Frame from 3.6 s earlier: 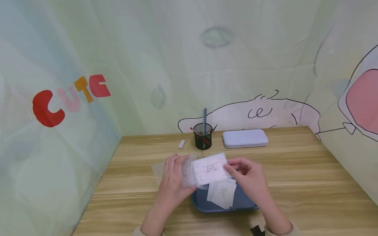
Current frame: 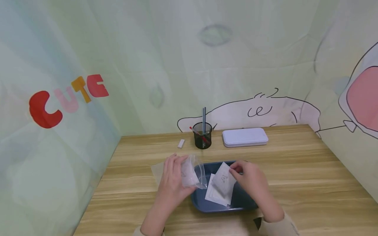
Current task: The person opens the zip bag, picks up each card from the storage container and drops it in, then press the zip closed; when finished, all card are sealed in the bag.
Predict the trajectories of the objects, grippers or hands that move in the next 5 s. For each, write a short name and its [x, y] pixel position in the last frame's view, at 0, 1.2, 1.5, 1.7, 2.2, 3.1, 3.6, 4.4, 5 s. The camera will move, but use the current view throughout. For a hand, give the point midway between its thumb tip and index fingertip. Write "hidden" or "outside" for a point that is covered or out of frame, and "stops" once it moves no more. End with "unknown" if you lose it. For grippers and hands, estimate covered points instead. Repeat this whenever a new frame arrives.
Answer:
white butterfly card: [224, 180] [204, 170] [199, 171] [194, 173] [190, 174] hidden hidden hidden hidden
white butterfly card: hidden [223, 192] [223, 192] [223, 192] [223, 191] [223, 189] [224, 191] [223, 166] [217, 165]
right hand: [223, 168] [211, 165] [205, 167] [199, 171] [189, 175] [219, 185] [219, 183] [226, 160] [224, 161]

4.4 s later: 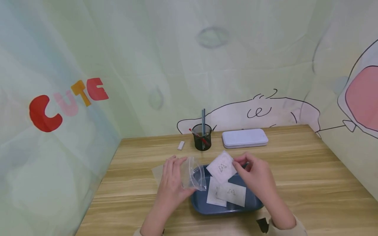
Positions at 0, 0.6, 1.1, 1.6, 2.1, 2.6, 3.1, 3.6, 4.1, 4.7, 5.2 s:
white butterfly card: [222, 168] [216, 167] [203, 170] [198, 172] [193, 175] [190, 176] stops
white butterfly card: [232, 193] [232, 193] [232, 193] [232, 193] [232, 193] [231, 193] [231, 193] [230, 193] [231, 191] [231, 183] [228, 167]
right hand: [226, 162] [223, 162] [210, 168] [204, 168] [194, 174] [196, 173] [229, 187] [232, 188] [232, 184] [228, 169] [229, 154]

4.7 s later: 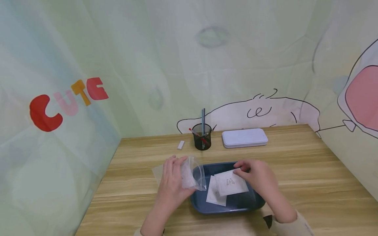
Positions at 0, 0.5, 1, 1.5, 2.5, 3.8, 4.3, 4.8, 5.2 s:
white butterfly card: [230, 182] [228, 167] [213, 170] [201, 173] [194, 175] [190, 178] stops
white butterfly card: [215, 193] [215, 193] [215, 193] [215, 193] [215, 193] [219, 193] [221, 170] [222, 160] [212, 167]
right hand: [227, 169] [229, 153] [215, 154] [202, 157] [192, 162] [214, 182] [222, 159] [230, 153] [219, 162]

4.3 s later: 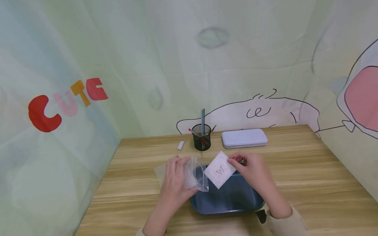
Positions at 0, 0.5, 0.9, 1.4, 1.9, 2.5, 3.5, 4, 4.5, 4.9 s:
clear plastic zip bag: [185, 175] [184, 175] [184, 175] [182, 174] [183, 175] [185, 175] [189, 174] [203, 187] [216, 194] [219, 193]
white butterfly card: [220, 170] [221, 160] [211, 168] [197, 173] [190, 175] [189, 177] [199, 190] [206, 198] [220, 203] [222, 203]
left hand: [188, 173] [186, 172] [186, 171] [186, 172] [187, 172] [189, 171] [186, 168] [183, 165] [200, 173] [208, 173]
right hand: [221, 160] [229, 153] [219, 163] [203, 168] [191, 172] [187, 175] [194, 173] [206, 167] [210, 172] [211, 173]

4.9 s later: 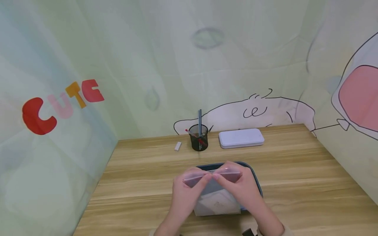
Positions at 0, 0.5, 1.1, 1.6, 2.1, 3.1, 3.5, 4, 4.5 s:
clear plastic zip bag: [215, 193] [216, 188] [213, 186] [212, 183] [204, 189] [166, 177] [160, 179] [158, 193] [159, 196]
white butterfly card: [217, 203] [219, 194] [216, 192] [215, 189] [204, 202] [169, 183] [163, 186] [158, 199] [160, 203]
left hand: [204, 173] [203, 172] [188, 171] [182, 169] [173, 165] [134, 150] [136, 154] [140, 166] [142, 171]
right hand: [207, 174] [214, 172] [223, 170] [227, 169] [217, 166] [183, 201] [171, 204] [167, 212] [168, 212]

